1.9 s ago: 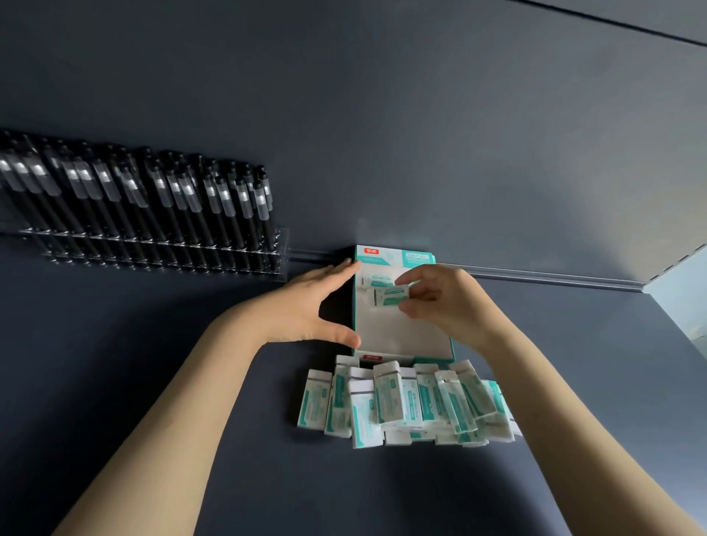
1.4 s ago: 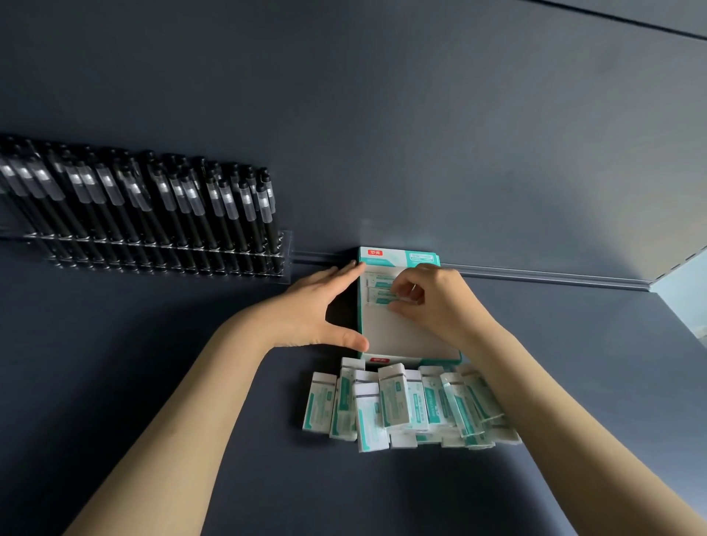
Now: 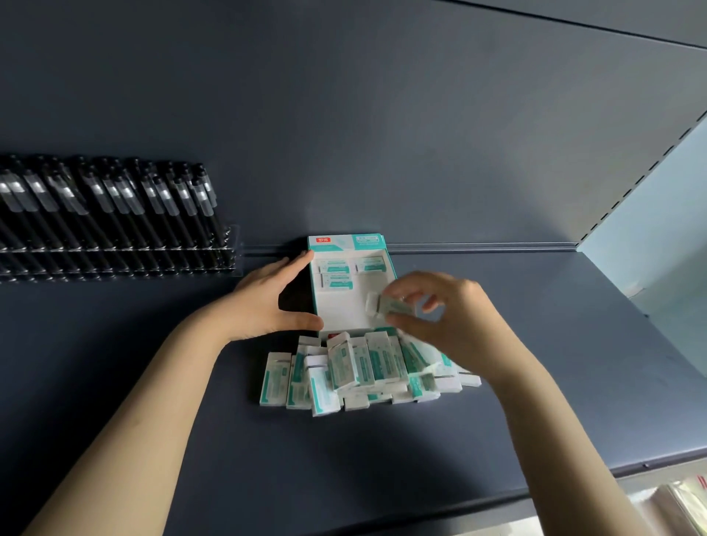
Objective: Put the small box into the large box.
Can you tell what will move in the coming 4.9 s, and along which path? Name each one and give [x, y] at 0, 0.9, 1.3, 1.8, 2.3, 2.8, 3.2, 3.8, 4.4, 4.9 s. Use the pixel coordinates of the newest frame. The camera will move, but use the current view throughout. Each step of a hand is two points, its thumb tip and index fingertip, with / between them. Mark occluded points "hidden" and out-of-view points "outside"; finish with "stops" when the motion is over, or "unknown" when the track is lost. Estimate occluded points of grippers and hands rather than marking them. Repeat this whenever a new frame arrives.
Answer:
small white and teal eraser box: [391, 307] [373, 278] stops
small white and teal eraser box: [422, 349] [422, 349] [422, 349] [415, 348] [378, 302] [346, 305] [341, 300] stops
small white and teal eraser box: [342, 361] [342, 361] [342, 361] [342, 361] [342, 361] [342, 361] [342, 361] [342, 361] [353, 350] [372, 352]
right hand: [389, 323]/[384, 301] [373, 272]/[369, 273] [395, 305]/[394, 291] [419, 348]/[415, 331] [397, 300]/[389, 294] [351, 295]/[347, 289] [350, 309]/[346, 294] [342, 312]/[338, 293] [356, 360]/[354, 341] [381, 339]/[377, 344]

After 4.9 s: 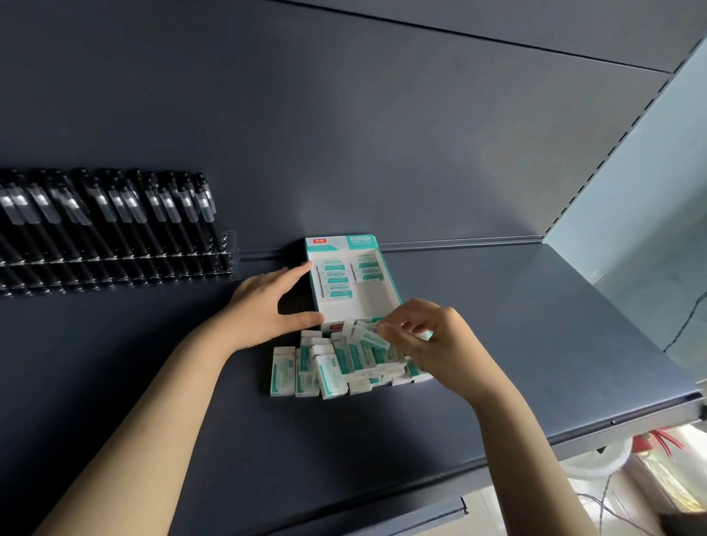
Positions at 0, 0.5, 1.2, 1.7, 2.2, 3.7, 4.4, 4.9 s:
small white and teal eraser box: [372, 338] [372, 330] [374, 287] stops
small white and teal eraser box: hidden hidden [386, 347] [386, 347] [386, 347] [344, 305] stops
right hand: [380, 325]/[376, 331] [375, 345]/[374, 321] [380, 287]/[371, 283] [376, 289]/[375, 283] [372, 313]/[372, 297] [351, 306]/[346, 299] [355, 313]/[351, 296] [359, 360]/[358, 329]

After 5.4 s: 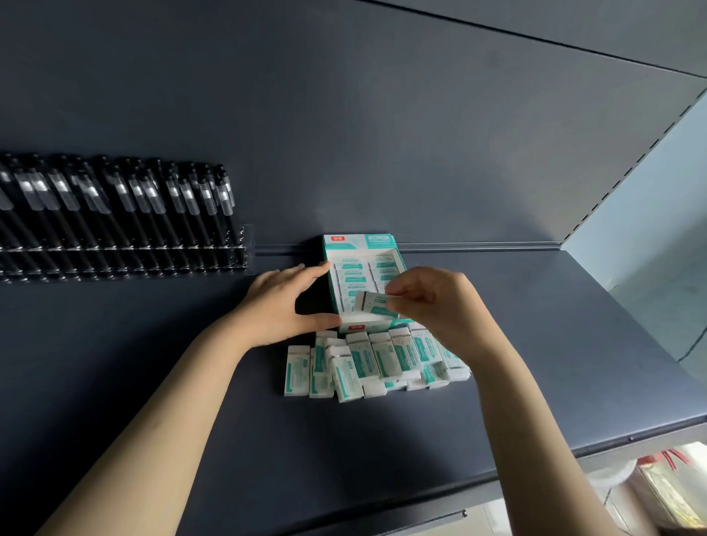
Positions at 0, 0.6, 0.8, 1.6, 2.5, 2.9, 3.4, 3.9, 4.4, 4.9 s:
small white and teal eraser box: [377, 304] [362, 316] stops
small white and teal eraser box: [345, 375] [345, 375] [345, 375] [345, 375] [358, 355] [417, 289] [408, 284] [395, 289] [394, 305] [395, 307]
right hand: [390, 306]/[386, 293] [367, 304]/[359, 302] [376, 295]/[363, 291] [363, 335]/[357, 318] [346, 365]/[371, 335] [418, 294]/[416, 272] [413, 265]/[405, 266] [400, 293]/[394, 278] [396, 303]/[393, 288] [394, 305]/[390, 289]

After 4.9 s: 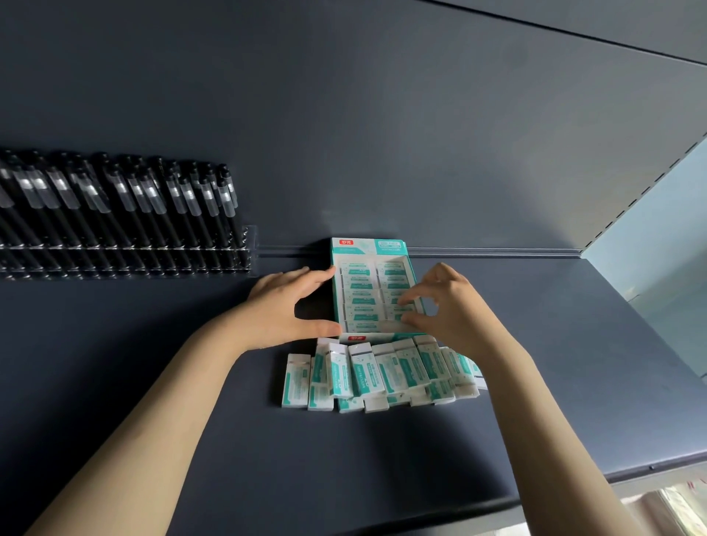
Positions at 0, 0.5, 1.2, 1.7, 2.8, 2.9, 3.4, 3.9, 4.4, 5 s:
small white and teal eraser box: [340, 371] [338, 369] [327, 375] [404, 321] hidden hidden [406, 325] stops
small white and teal eraser box: [366, 369] [366, 369] [366, 369] [366, 369] [356, 364] [354, 365] [372, 272] [357, 265] stops
left hand: [340, 329]/[337, 265] [340, 327]/[336, 264] [342, 296]/[333, 259] [345, 292]/[339, 256] [341, 293]/[338, 260] [339, 293]/[339, 259] [338, 301]/[336, 251] [340, 298]/[335, 254] [340, 299]/[335, 256] [343, 303]/[338, 262]
right hand: [400, 314]/[396, 296] [329, 385]/[346, 354] [331, 397]/[327, 360] [411, 322]/[398, 320] [363, 382]/[362, 354] [368, 375]/[360, 353] [385, 280]/[383, 267] [366, 267]/[359, 260] [388, 325]/[380, 305] [392, 384]/[382, 341]

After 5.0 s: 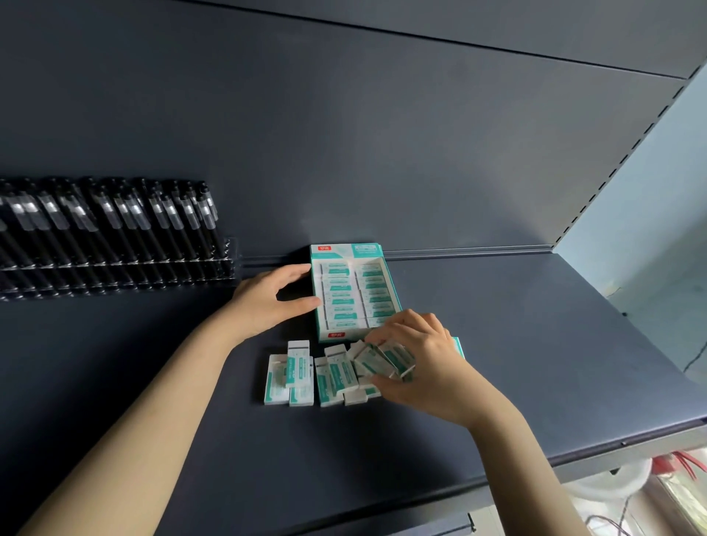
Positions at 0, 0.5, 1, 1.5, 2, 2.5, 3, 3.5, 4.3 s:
small white and teal eraser box: [373, 360] [374, 322] [370, 266] stops
small white and teal eraser box: hidden hidden [427, 344] [427, 344] [427, 344] [426, 339] [428, 309] [340, 283] [339, 282]
right hand: [370, 377]/[359, 336] [384, 317]/[374, 313] [371, 255]/[369, 255] [378, 275]/[383, 266] [396, 283]/[392, 273] [429, 351]/[425, 329] [436, 318]/[437, 307] [346, 288]/[344, 278] [351, 285]/[347, 266]

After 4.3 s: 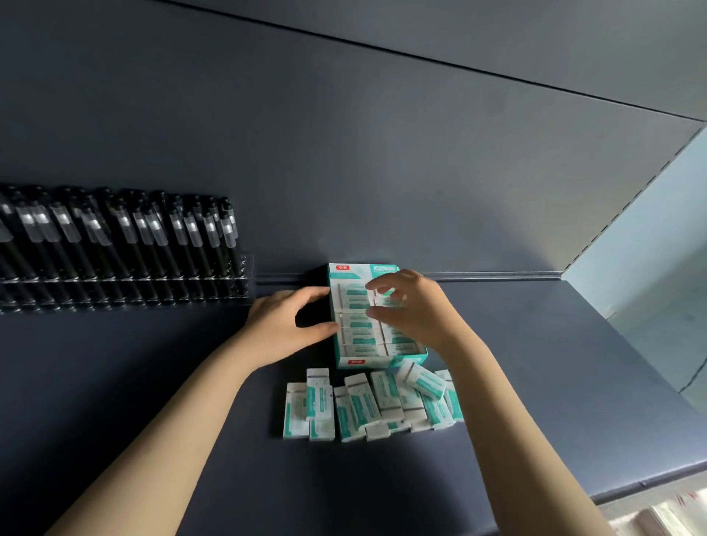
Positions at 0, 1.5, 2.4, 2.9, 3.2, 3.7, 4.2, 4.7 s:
small white and teal eraser box: [422, 379] [392, 305] stops
small white and teal eraser box: [480, 379] [480, 379] [489, 390] [480, 406] [481, 377] [368, 315] [364, 320] [360, 321]
left hand: [340, 322]/[330, 287] [344, 334]/[333, 289] [343, 337]/[332, 292] [338, 335]/[332, 292] [338, 335]/[332, 292] [344, 336]/[332, 292] [343, 334]/[331, 292] [341, 324]/[330, 293]
right hand: [370, 310]/[366, 289] [397, 302]/[389, 295] [454, 388]/[463, 368] [457, 415]/[453, 383] [470, 385]/[471, 358] [369, 318]/[371, 307] [362, 324]/[362, 312] [407, 327]/[408, 303]

